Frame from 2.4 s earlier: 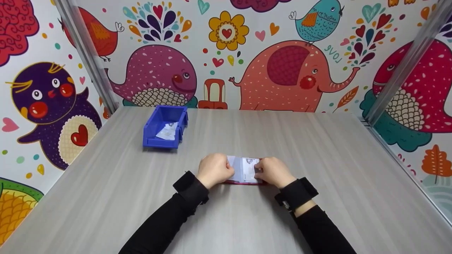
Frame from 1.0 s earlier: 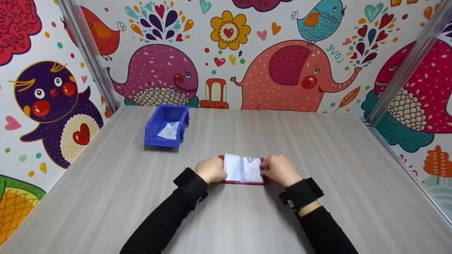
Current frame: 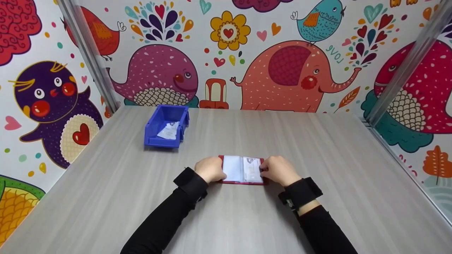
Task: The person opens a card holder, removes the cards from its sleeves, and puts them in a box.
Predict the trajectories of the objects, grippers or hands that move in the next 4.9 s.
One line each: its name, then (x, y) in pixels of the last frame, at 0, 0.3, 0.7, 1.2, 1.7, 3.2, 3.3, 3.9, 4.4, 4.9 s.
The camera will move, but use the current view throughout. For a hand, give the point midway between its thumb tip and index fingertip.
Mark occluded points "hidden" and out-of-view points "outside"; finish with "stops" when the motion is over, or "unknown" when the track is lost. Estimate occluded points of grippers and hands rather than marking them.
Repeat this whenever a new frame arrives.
left hand: (220, 177) (220, 177) (223, 174) (233, 168) (236, 169) (241, 171) (241, 171) (242, 171) (240, 171) (238, 168)

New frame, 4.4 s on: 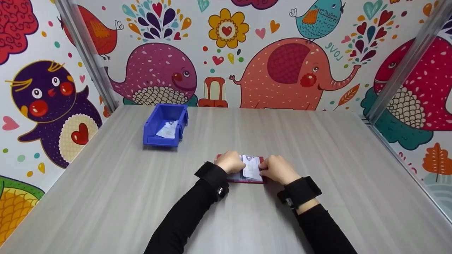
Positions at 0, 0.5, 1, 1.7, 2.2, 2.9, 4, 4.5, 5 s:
white printed card: (251, 167) (248, 165) (246, 165) (230, 160) (210, 147) (180, 129) (160, 125) (168, 131) (168, 131)
left hand: (239, 169) (237, 167) (233, 166) (217, 162) (199, 153) (169, 135) (152, 135) (155, 135) (161, 135)

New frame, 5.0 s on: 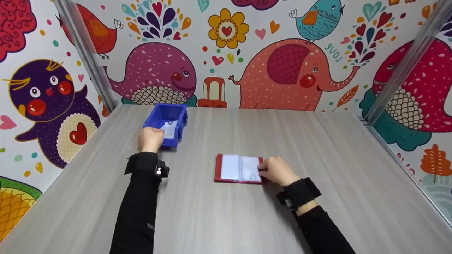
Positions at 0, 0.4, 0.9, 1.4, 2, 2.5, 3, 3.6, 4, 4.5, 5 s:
left hand: (161, 135) (175, 136) (201, 145) (219, 160) (221, 168) stops
right hand: (258, 174) (259, 175) (258, 175) (259, 175) (260, 176) (260, 176) (259, 166) (259, 164) (260, 168) stops

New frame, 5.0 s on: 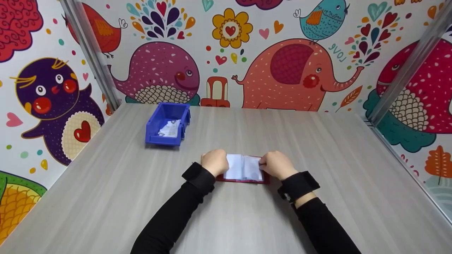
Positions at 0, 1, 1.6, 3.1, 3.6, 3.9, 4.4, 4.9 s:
left hand: (223, 167) (223, 167) (223, 167) (249, 176) (245, 174) (244, 173) (238, 170) (226, 168)

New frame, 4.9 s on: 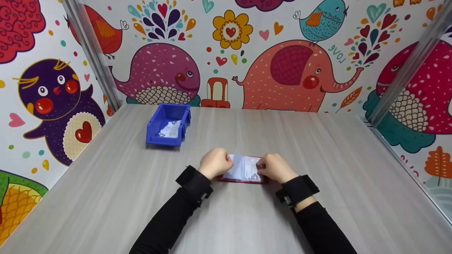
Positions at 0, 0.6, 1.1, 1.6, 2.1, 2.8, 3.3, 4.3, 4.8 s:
left hand: (226, 168) (219, 170) (220, 171) (221, 171) (221, 170) (235, 168) (237, 171) stops

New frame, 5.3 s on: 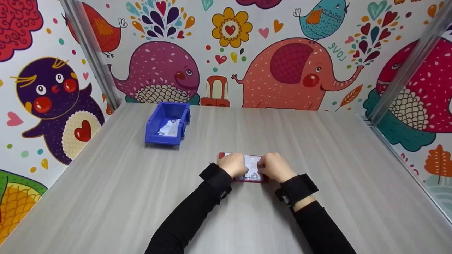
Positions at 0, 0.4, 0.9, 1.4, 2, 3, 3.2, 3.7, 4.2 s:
white printed card: (252, 167) (252, 167) (252, 167) (251, 167) (249, 167) (249, 167) (248, 167) (241, 165) (232, 161)
left hand: (242, 171) (242, 171) (242, 171) (240, 171) (239, 170) (240, 170) (239, 169) (232, 168) (221, 165)

